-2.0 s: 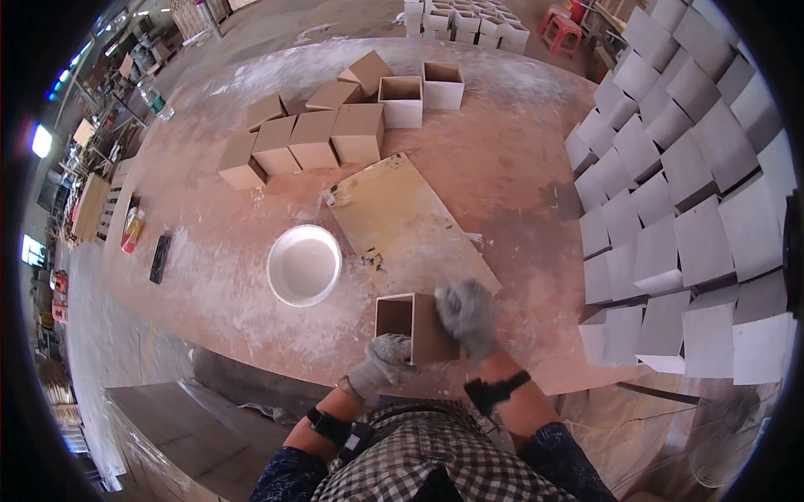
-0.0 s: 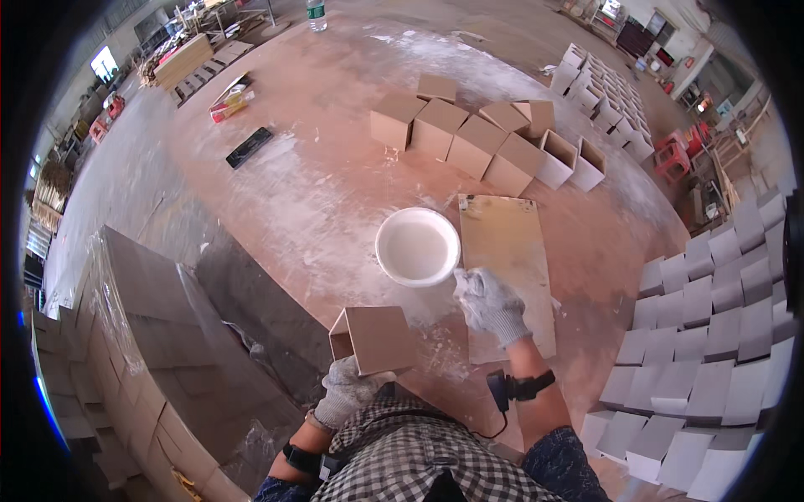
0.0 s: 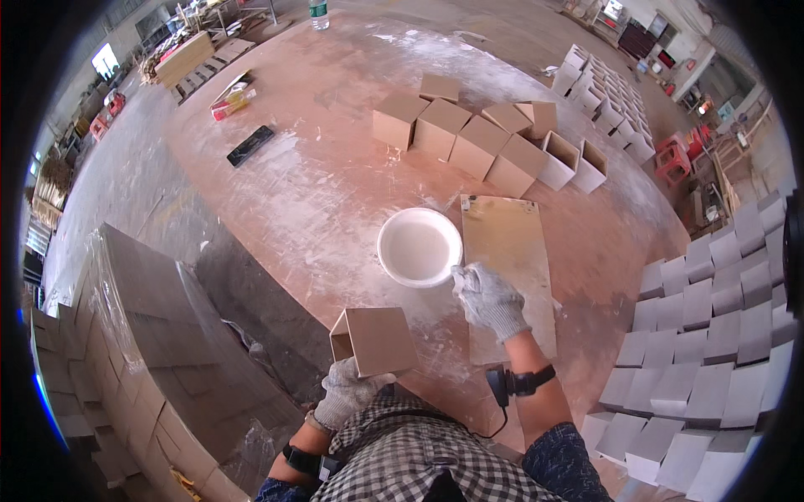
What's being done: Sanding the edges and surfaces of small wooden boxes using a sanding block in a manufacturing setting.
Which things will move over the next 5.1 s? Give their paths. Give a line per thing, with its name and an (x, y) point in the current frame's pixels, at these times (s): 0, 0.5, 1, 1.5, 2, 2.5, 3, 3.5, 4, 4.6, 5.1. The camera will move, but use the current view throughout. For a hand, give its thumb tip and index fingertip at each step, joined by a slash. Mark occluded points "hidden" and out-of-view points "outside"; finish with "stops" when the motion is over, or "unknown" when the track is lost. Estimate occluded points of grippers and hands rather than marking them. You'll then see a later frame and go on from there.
small open wooden box with white coating: (373, 340) (350, 335) (366, 331) (381, 334) (477, 343) (499, 356) (489, 365) (480, 364) (484, 362) stops
small whitish sanding pad: (457, 272) (451, 273) (446, 273) (473, 287) (528, 353) (536, 351) (519, 377) (518, 392) (513, 390) (509, 375) (525, 351)
left hand: (394, 376)/(390, 364) (373, 373)/(368, 360) (386, 374)/(383, 358) (396, 378)/(399, 360) (471, 385)/(474, 367) (482, 394)/(492, 381) (472, 405)/(487, 391) (469, 401)/(480, 389) (480, 400)/(486, 387) (487, 402)/(494, 392) (487, 404)/(496, 390)
right hand: (459, 291)/(463, 276) (442, 266)/(446, 263) (449, 273)/(454, 271) (483, 305)/(479, 287) (528, 374)/(534, 350) (530, 363)/(534, 357) (515, 388)/(519, 379) (521, 394)/(529, 388) (512, 392)/(520, 382) (511, 377)/(516, 373) (523, 356)/(524, 355)

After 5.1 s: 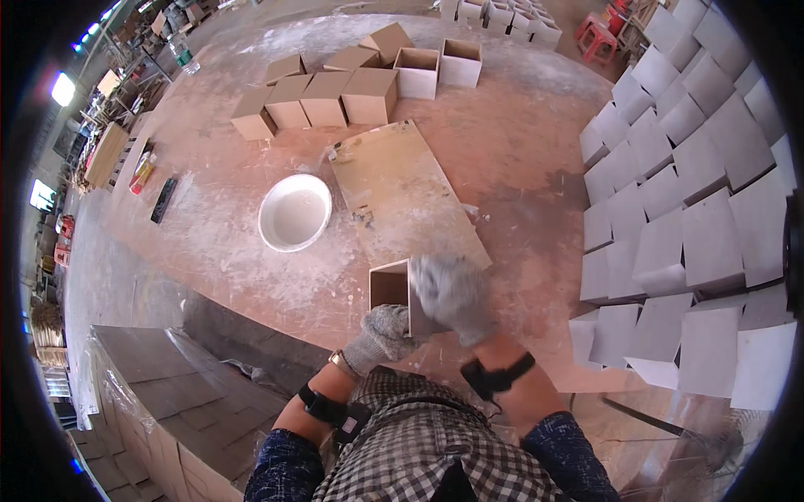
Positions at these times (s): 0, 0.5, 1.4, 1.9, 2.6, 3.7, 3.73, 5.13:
small open wooden box with white coating: (404, 294) (408, 293) (418, 294) (414, 297) (417, 295) (417, 293) (418, 294) (389, 288)
small whitish sanding pad: (420, 270) (413, 254) (415, 331) (441, 308) (438, 320) (416, 329) (418, 338) (483, 344)
left hand: (423, 344)/(427, 326) (426, 340)/(430, 322) (425, 343)/(428, 325) (428, 341)/(426, 322) (429, 337)/(428, 322) (428, 339)/(428, 323) (429, 340)/(429, 323) (379, 307)/(383, 298)
right hand: (419, 277)/(423, 275) (408, 263)/(420, 258) (413, 339)/(417, 328) (439, 312)/(442, 306) (434, 329)/(441, 322) (417, 337)/(423, 323) (419, 353)/(423, 337) (475, 360)/(475, 351)

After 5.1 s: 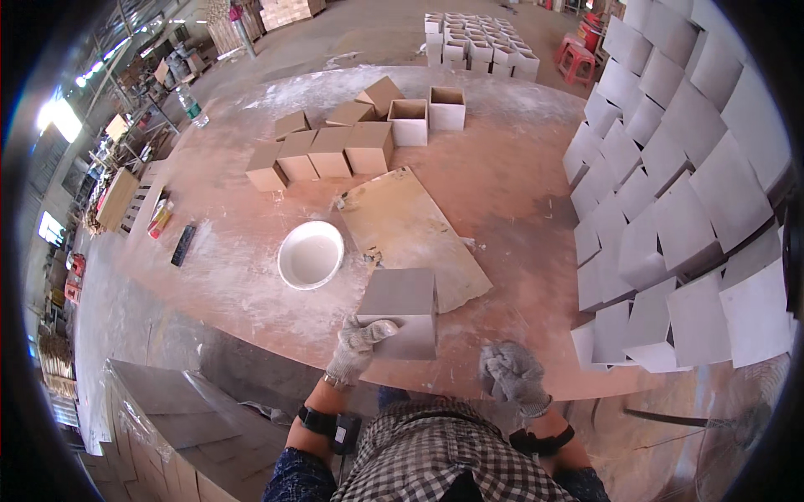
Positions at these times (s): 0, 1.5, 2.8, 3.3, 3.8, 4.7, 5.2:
small open wooden box with white coating: (400, 311) (390, 324) (414, 293) (413, 284) (417, 283) (420, 276) (415, 286)
small whitish sanding pad: (489, 356) (489, 282) hidden hidden (446, 327) (426, 288) (449, 267)
left hand: (391, 327)/(395, 320) (374, 306)/(387, 295) (403, 265)/(411, 274) (403, 260)/(408, 262) (410, 265)/(413, 257) (418, 252)/(425, 257) (402, 257)/(414, 259)
right hand: (483, 372)/(482, 363) (486, 285)/(497, 303) (422, 387)/(417, 371) (416, 337)/(415, 326) (448, 334)/(452, 332) (430, 293)/(435, 288) (457, 276)/(464, 268)

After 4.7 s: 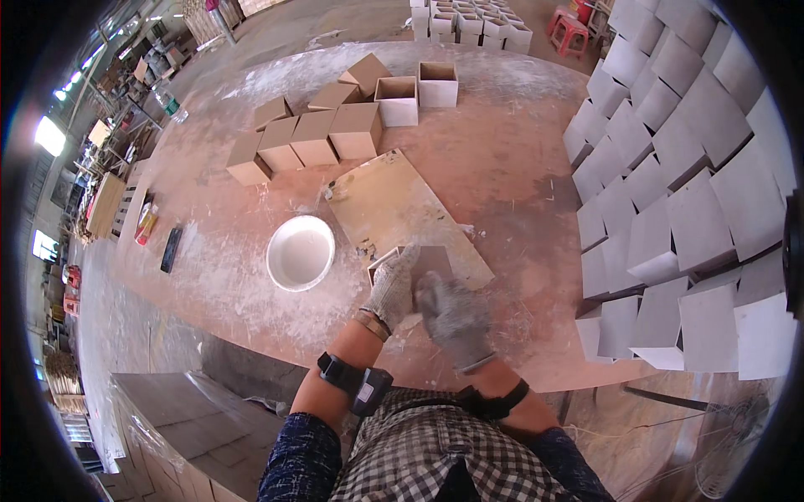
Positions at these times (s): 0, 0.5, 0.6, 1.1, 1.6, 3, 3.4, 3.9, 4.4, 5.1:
small open wooden box with white coating: (418, 272) (414, 281) (410, 280) (414, 278) (397, 286) (406, 282) (429, 306) (442, 305) (435, 294) (419, 277)
small whitish sanding pad: (426, 285) (450, 262) (420, 263) (459, 291) (496, 317) (487, 297) (491, 294) (457, 245) (495, 290) (440, 237)
left hand: (415, 246)/(423, 251) (398, 251)/(411, 251) (399, 249)/(411, 252) (394, 253)/(404, 255) (408, 304)/(413, 292) (402, 320)/(413, 295) (415, 356)/(424, 336) (427, 363)/(430, 340) (415, 340)/(420, 323) (405, 312)/(403, 307)
right hand: (430, 291)/(435, 285) (458, 272)/(465, 263) (428, 282)/(430, 266) (442, 367)/(436, 358) (496, 332)/(502, 327) (491, 310)/(499, 315) (495, 304)/(497, 311) (457, 259)/(465, 254) (491, 307)/(497, 310) (443, 244)/(446, 233)

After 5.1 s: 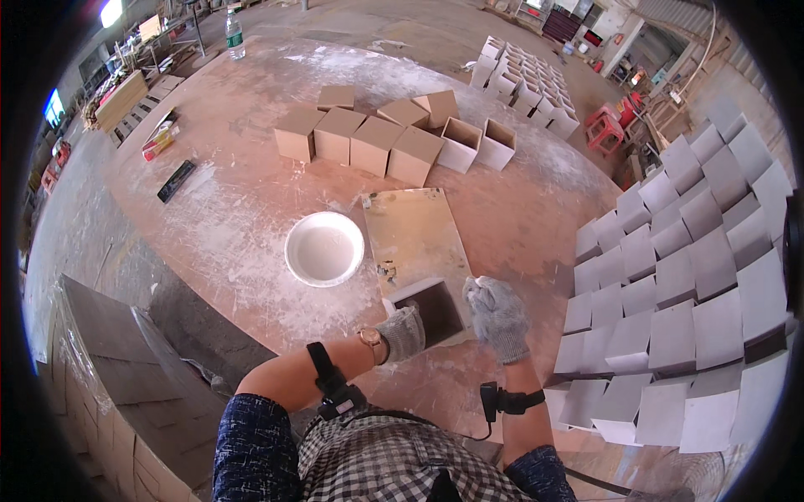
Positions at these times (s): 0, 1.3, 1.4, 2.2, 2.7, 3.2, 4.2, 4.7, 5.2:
small open wooden box with white coating: (427, 312) (422, 310) (422, 309) (427, 314) (440, 332) (416, 319) (442, 320) (522, 230) (561, 220)
small whitish sanding pad: (472, 287) (457, 342) (451, 349) (437, 371) (488, 342) (481, 371) (465, 428) hidden hidden
left hand: (403, 340)/(403, 335) (414, 340)/(409, 339) (418, 343)/(411, 342) (408, 348)/(407, 341) (430, 341)/(440, 320) (391, 343)/(393, 330) (413, 347)/(424, 337) (508, 248)/(510, 244) (558, 236)/(558, 234)
right hand: (474, 294)/(478, 285) (459, 350)/(461, 338) (461, 354)/(462, 341) (442, 374)/(440, 361) (489, 352)/(490, 341) (423, 364)/(427, 349) (458, 437)/(468, 428) (485, 436)/(498, 426) unknown

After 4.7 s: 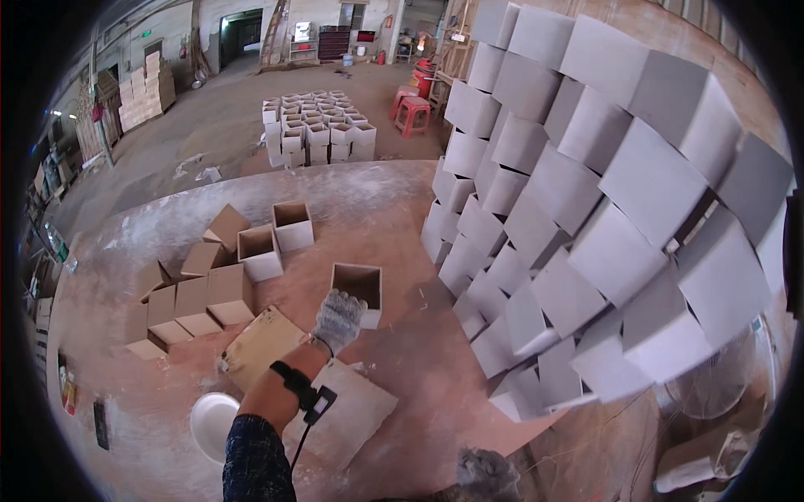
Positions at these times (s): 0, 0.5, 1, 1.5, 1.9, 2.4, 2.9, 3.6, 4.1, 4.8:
small open wooden box with white coating: (357, 292) (394, 244) (407, 242) stops
small plain brown wooden box: (231, 294) (231, 294) (231, 294) (231, 294) (231, 294) (233, 296) (246, 295) (295, 373) outside outside
left hand: (357, 317)/(357, 312) (401, 260)/(401, 258) (409, 260)/(410, 255) (378, 271)/(376, 256) (283, 280)/(280, 268) (247, 291)/(226, 267) (266, 298)/(257, 271) (294, 366)/(296, 362) outside outside

